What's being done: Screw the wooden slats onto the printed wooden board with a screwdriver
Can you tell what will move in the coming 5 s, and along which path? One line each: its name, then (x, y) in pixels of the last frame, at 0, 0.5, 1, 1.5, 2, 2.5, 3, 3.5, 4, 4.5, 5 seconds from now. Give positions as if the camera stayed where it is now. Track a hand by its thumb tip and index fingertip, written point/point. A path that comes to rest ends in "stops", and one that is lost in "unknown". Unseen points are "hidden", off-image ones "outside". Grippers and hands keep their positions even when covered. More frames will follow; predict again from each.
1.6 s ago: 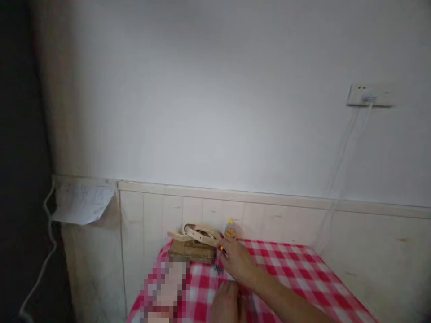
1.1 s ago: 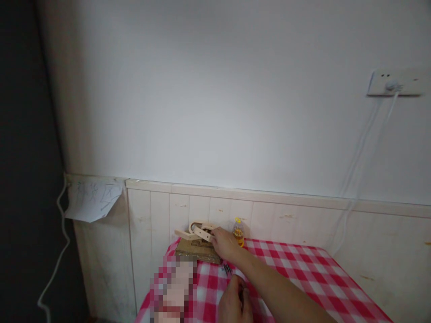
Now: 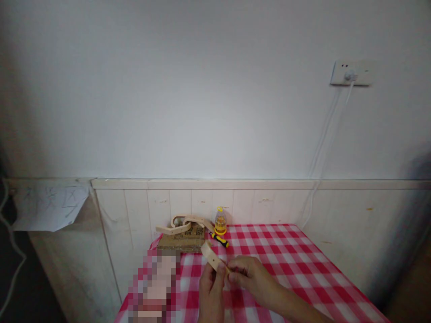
curved wooden slat: (216, 262) (213, 265) (210, 262) (212, 263) (213, 264) (211, 266) (213, 271) (211, 271) (210, 272) (214, 272) (216, 273)
curved wooden slat: (201, 221) (196, 219) (191, 216) (210, 242) (216, 258) (211, 265) (213, 271) (206, 270) (206, 271) (210, 272) (211, 271)
curved wooden slat: (190, 221) (190, 221) (190, 221) (190, 221) (190, 221) (190, 221) (190, 221) (191, 217) (193, 205) (233, 243) (227, 265)
left hand: (222, 261)/(223, 265) (208, 258)/(214, 260) (206, 257)/(212, 262) (211, 259)/(216, 262) (219, 259)/(221, 255) (224, 259)/(223, 256) (219, 255)/(219, 257) (216, 254)/(217, 252) (215, 253)/(217, 254) (218, 255)/(220, 255) (218, 256)/(222, 251)
right hand: (224, 272)/(231, 282) (198, 222)/(200, 217) (193, 221)/(195, 216) (224, 253)/(220, 245) (223, 272)/(227, 260) (219, 275)/(231, 266) (219, 231)/(219, 238) (194, 223)/(197, 218) (194, 217)/(198, 214) (239, 245)/(239, 242) (231, 260)/(229, 264)

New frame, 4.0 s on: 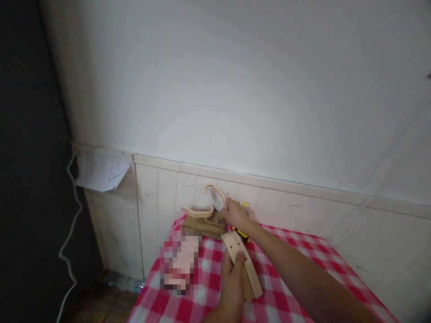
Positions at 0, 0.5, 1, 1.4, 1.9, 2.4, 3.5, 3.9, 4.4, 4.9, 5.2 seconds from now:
curved wooden slat: (236, 263) (240, 264) (242, 266) (243, 274) (244, 277) (246, 276) (246, 280) (246, 280) (245, 279) (235, 257) (235, 256)
curved wooden slat: (247, 264) (251, 265) (252, 265) (254, 274) (255, 278) (254, 275) (260, 281) (259, 281) (258, 283) hidden hidden
curved wooden slat: (220, 195) (268, 243) (261, 263) (260, 267) (265, 276) (263, 275) (270, 278) (268, 277) (266, 275) hidden hidden
curved wooden slat: (198, 214) (198, 214) (198, 214) (198, 214) (198, 214) (199, 199) (302, 272) (280, 265) (270, 268) (249, 269) (249, 269)
left hand: (242, 247)/(240, 248) (246, 249)/(244, 249) (247, 251)/(247, 247) (255, 256)/(257, 257) (257, 259)/(255, 256) (257, 260)/(255, 251) (259, 260)/(255, 262) (258, 260)/(254, 259) (264, 266)/(256, 254) (249, 250)/(259, 253) (249, 249)/(258, 257)
right hand: (219, 207)/(222, 204) (270, 246)/(267, 242) (260, 258)/(254, 261) (256, 263)/(255, 275) (210, 211)/(212, 206) (199, 204)/(201, 199) (287, 243)/(292, 244) (266, 243)/(265, 235) (262, 250)/(260, 232) (251, 266)/(240, 263) (255, 279)/(249, 273)

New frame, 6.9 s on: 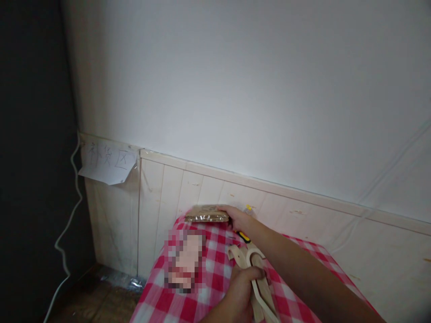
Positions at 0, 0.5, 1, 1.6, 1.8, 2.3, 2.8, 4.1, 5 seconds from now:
curved wooden slat: (237, 257) (239, 261) (240, 263) (240, 261) (238, 258) (236, 256) (237, 255) (245, 278) (246, 275)
curved wooden slat: hidden hidden hidden hidden hidden hidden hidden (269, 255) (267, 234)
curved wooden slat: (259, 290) (261, 298) (271, 309) (269, 310) (267, 305) (265, 296) (269, 278) (270, 250) (269, 229)
printed brown wooden board: (208, 214) (271, 231) outside outside outside outside stops
left hand: (263, 277)/(260, 263) (263, 273)/(258, 263) (263, 273)/(263, 267) (259, 271)/(259, 274) (257, 268)/(258, 269) (253, 253)/(254, 263) (256, 253)/(253, 249) (260, 266)/(255, 258) (254, 253)/(255, 255)
right hand: (215, 205)/(214, 207) (293, 243)/(289, 225) outside outside outside (315, 316)/(310, 305) (262, 284)/(258, 288) (267, 265)/(266, 268) (267, 235)/(267, 230)

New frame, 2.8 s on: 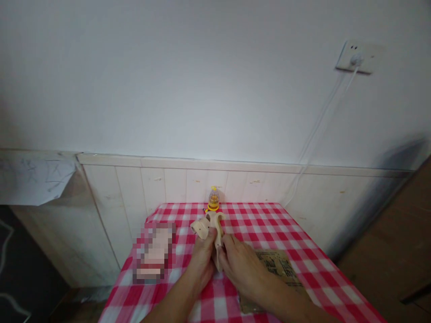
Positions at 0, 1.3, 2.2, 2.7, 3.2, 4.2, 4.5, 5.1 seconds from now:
curved wooden slat: (200, 231) (210, 247) (209, 245) (214, 241) (196, 199) (238, 216) (240, 218) (246, 218)
curved wooden slat: hidden (218, 245) (220, 247) (223, 241) (198, 195) (243, 211) (245, 212) (249, 213)
curved wooden slat: hidden (222, 223) (229, 206) (236, 203) stops
curved wooden slat: (218, 240) (224, 218) (230, 202) (236, 201) stops
smartphone: (154, 253) (154, 253) (154, 253) (154, 253) (154, 253) (162, 233) (168, 217) (171, 212)
left hand: (214, 224)/(216, 221) (221, 233)/(218, 229) (215, 224)/(217, 226) (213, 223)/(227, 225) (234, 233)/(225, 243) (168, 236)/(153, 230) (172, 221)/(159, 215) (178, 216)/(166, 210)
right hand: (220, 247)/(219, 251) (227, 230)/(227, 233) (231, 207)/(232, 203) (216, 252)/(219, 252) (201, 206)/(205, 209) (241, 224)/(246, 232) (245, 228)/(252, 236) (250, 226)/(250, 233)

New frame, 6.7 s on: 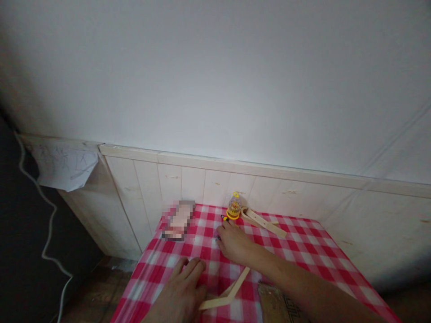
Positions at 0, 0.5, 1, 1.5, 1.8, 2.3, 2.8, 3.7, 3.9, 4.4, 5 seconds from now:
curved wooden slat: (224, 301) (206, 281) (205, 266) (207, 262) (202, 253) (194, 223) (222, 211) (215, 211) (214, 211) (210, 210) (210, 209)
curved wooden slat: (224, 296) (207, 277) (206, 263) (208, 259) (202, 250) (195, 219) (223, 208) (215, 207) (213, 207) (209, 206) (210, 205)
yellow and clear screwdriver bit case: (234, 206) (234, 206) (236, 206) (271, 252) stops
yellow and black screwdriver: (226, 219) (226, 219) (226, 219) (226, 219) (226, 219) (229, 223) (249, 261) stops
bunch of small dark screws: (220, 239) (222, 246) (224, 254) stops
left hand: (203, 297)/(203, 299) (193, 282)/(193, 289) (192, 273)/(195, 275) (191, 271)/(200, 269) (189, 263)/(192, 263) (185, 232)/(185, 232) (214, 219)/(212, 216) (220, 239)/(224, 242) (220, 243)/(222, 242) (236, 273)/(242, 271) (235, 277)/(240, 274)
right hand: (220, 240)/(218, 238) (228, 228)/(227, 227) (233, 205)/(237, 199) (269, 254)/(268, 240) (258, 234)/(255, 220) (221, 236)/(223, 226) (234, 230)/(225, 221) (214, 217)/(215, 209) unknown

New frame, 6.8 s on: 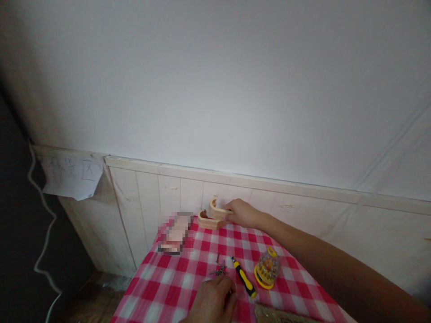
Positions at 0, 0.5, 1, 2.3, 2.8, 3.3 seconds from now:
curved wooden slat: (220, 215) (213, 216) (207, 217) (216, 218) stops
curved wooden slat: (220, 211) (213, 211) (207, 212) (216, 214) stops
yellow and clear screwdriver bit case: (267, 268) (267, 268) (267, 268) (257, 241) (246, 228) (248, 228)
yellow and black screwdriver: (245, 279) (245, 279) (245, 279) (245, 279) (245, 279) (249, 268)
left hand: (229, 295)/(234, 296) (233, 298)/(236, 295) (232, 298)/(236, 294) (217, 254)/(218, 256) (224, 273)/(221, 269) (223, 270)/(227, 267)

